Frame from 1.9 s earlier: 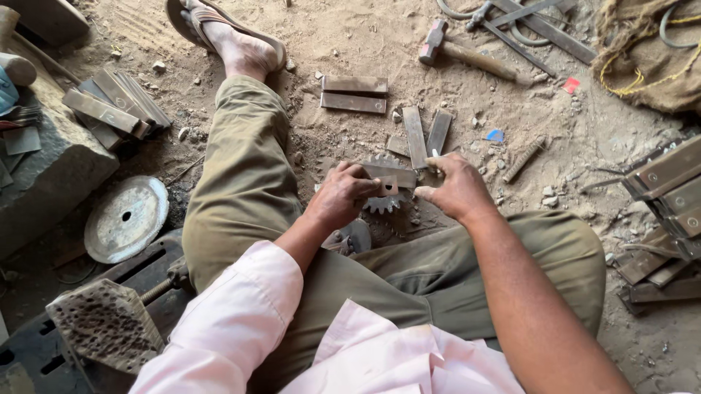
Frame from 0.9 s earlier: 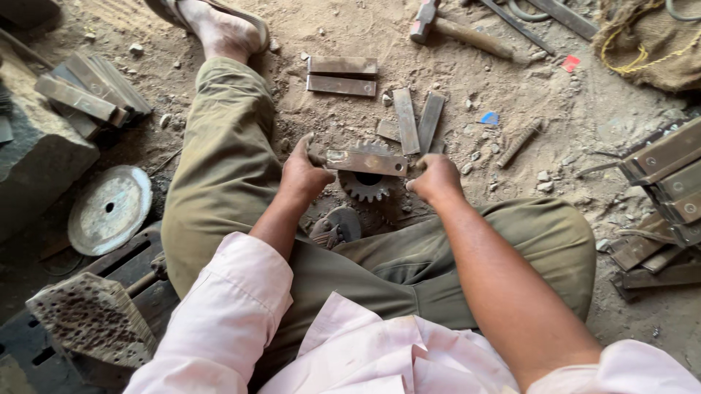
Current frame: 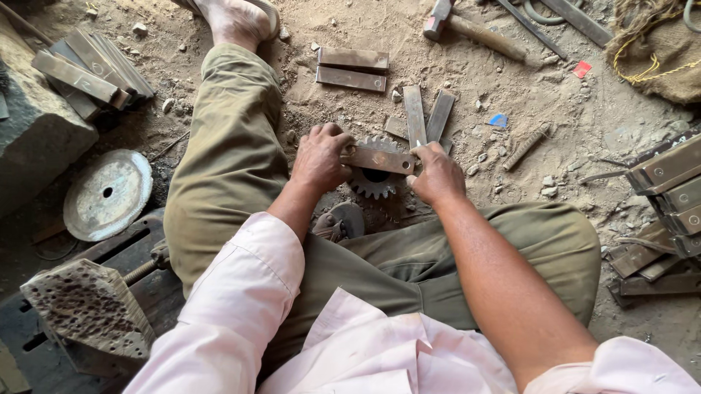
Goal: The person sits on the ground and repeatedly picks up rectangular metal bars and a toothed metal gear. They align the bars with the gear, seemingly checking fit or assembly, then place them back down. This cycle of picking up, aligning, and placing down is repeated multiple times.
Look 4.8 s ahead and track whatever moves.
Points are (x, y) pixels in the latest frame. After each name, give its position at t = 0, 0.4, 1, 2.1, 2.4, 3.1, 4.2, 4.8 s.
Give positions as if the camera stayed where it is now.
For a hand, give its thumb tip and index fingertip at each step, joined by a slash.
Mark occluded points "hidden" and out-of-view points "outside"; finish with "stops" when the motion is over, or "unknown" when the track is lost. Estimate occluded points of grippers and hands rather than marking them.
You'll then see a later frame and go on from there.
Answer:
left hand: (345, 170)/(352, 143) (348, 168)/(353, 141) (349, 173)/(348, 130) (328, 177)/(326, 172) (322, 178)/(322, 176) (325, 167)/(327, 166) (325, 172)/(326, 170) (361, 174)/(363, 146)
right hand: (410, 182)/(413, 154) (410, 177)/(412, 157) (409, 180)/(418, 158) (411, 187)/(411, 169) (410, 189)/(410, 170) (414, 185)/(415, 169) (413, 188)/(414, 169) (412, 183)/(415, 156)

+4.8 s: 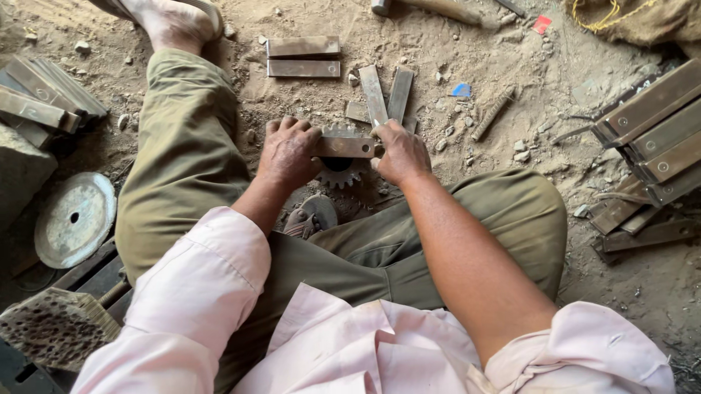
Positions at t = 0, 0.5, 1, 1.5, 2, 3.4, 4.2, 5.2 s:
left hand: (319, 164)/(317, 136) (317, 161)/(318, 135) (316, 165)/(318, 136) (317, 165)/(316, 137) (319, 163)/(314, 142) (289, 177)/(276, 145) (329, 161)/(336, 142) (332, 156)/(339, 146)
right hand: (374, 166)/(373, 138) (363, 186)/(377, 155) (374, 172)/(380, 138) (370, 163)/(368, 140) (371, 164)/(369, 141) (380, 155)/(381, 143) (363, 148)/(365, 145) (366, 143)/(364, 146)

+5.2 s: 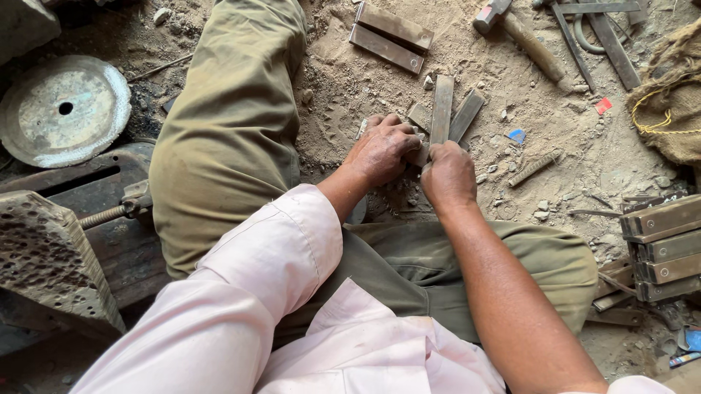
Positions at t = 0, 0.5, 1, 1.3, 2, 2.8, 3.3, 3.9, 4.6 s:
rusty metal bar with a hole: (401, 146) (401, 144) (401, 147) (400, 147) (398, 146) (382, 19) (268, 40) (281, 35) (296, 45)
flat rectangular steel bar: hidden hidden hidden hidden hidden (407, 143) (393, 132) (373, 35) (383, 46)
left hand: (404, 159)/(415, 153) (403, 159)/(416, 150) (402, 158)/(414, 151) (401, 159)/(414, 152) (403, 161)/(414, 151) (375, 54)/(373, 33) (278, 43)/(262, 18) (291, 43)/(276, 20) (306, 55)/(290, 31)
right hand: (436, 160)/(431, 161) (433, 162)/(432, 167) (430, 163)/(429, 158) (433, 162)/(431, 161) (429, 166)/(428, 165) (464, 145)/(470, 133) (389, 162)/(397, 135) (382, 57)/(392, 42) (435, 114)/(434, 118)

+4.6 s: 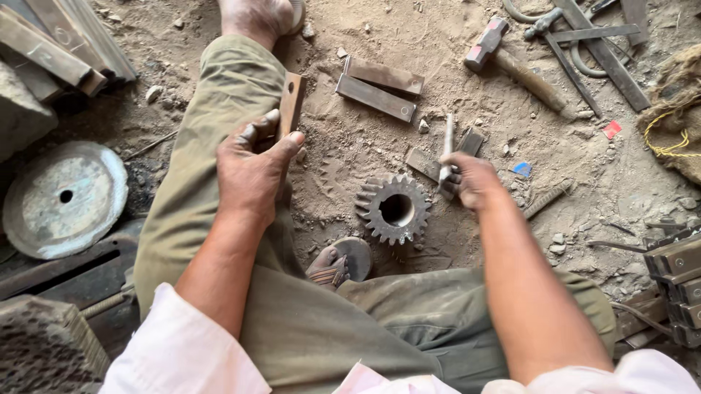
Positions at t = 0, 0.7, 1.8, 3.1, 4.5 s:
rusty metal bar with a hole: (288, 126) (321, 133) (407, 204) (394, 196) (396, 204)
flat grey steel bar: (447, 151) (400, 210) hidden hidden hidden
left hand: (298, 136)/(281, 112) (329, 155)/(313, 129) (398, 214)/(417, 198) (351, 211)/(351, 202) (358, 218)/(371, 185)
right hand: (440, 159)/(440, 160) (417, 235)/(414, 206) (428, 227)/(431, 196) (423, 237)/(427, 208) (428, 230)/(434, 199)

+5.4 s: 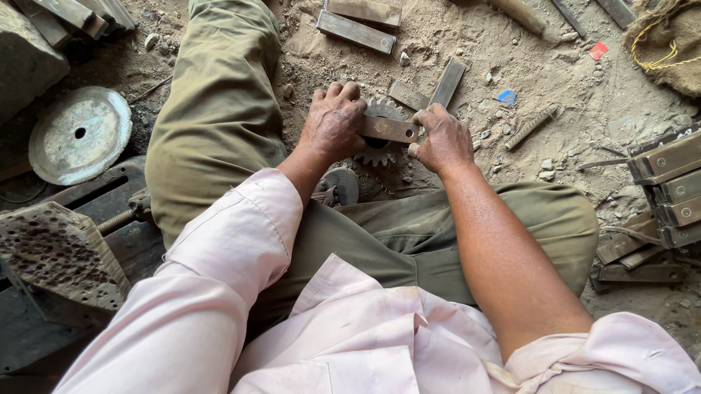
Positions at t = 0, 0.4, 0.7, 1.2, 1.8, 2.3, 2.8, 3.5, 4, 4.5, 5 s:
left hand: (357, 138)/(359, 113) (364, 144)/(361, 108) (353, 160)/(337, 127) (342, 152)/(327, 119) (387, 140)/(395, 127) (390, 145)/(400, 128) stops
right hand: (406, 151)/(413, 128) (408, 153)/(415, 127) (411, 162)/(419, 137) (416, 155)/(422, 139) (417, 138)/(418, 134) (411, 133)/(413, 132) (416, 125)/(417, 131) (415, 128)/(417, 135) (430, 134)/(434, 132) (420, 132)/(424, 135) (418, 131)/(417, 129)

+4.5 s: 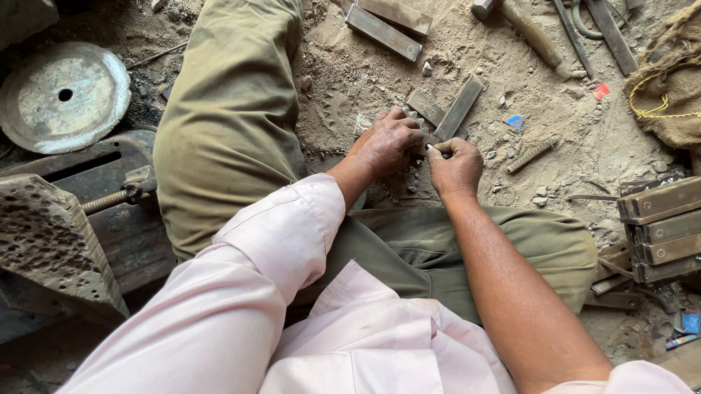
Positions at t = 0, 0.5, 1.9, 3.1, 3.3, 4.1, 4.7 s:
rusty metal bar with a hole: (394, 136) (394, 136) (349, 20) (314, 38) (316, 42) (317, 51) (319, 41)
flat grey steel bar: hidden hidden (394, 124) (391, 8) stops
flat dark grey steel bar: (459, 107) (459, 107) (459, 107) (459, 107) (459, 107) (493, 86) (405, 135)
left hand: (408, 157)/(420, 146) (408, 158)/(421, 147) (352, 38)/(349, 11) (323, 42)/(312, 20) (326, 47)/(315, 23) (331, 53)/(317, 31) (332, 54)/(320, 32)
right hand: (431, 150)/(435, 153) (432, 149)/(431, 147) (401, 150)/(411, 119) (421, 17)/outside (466, 90)/(478, 95) (512, 94)/(474, 87) (401, 133)/(406, 141)

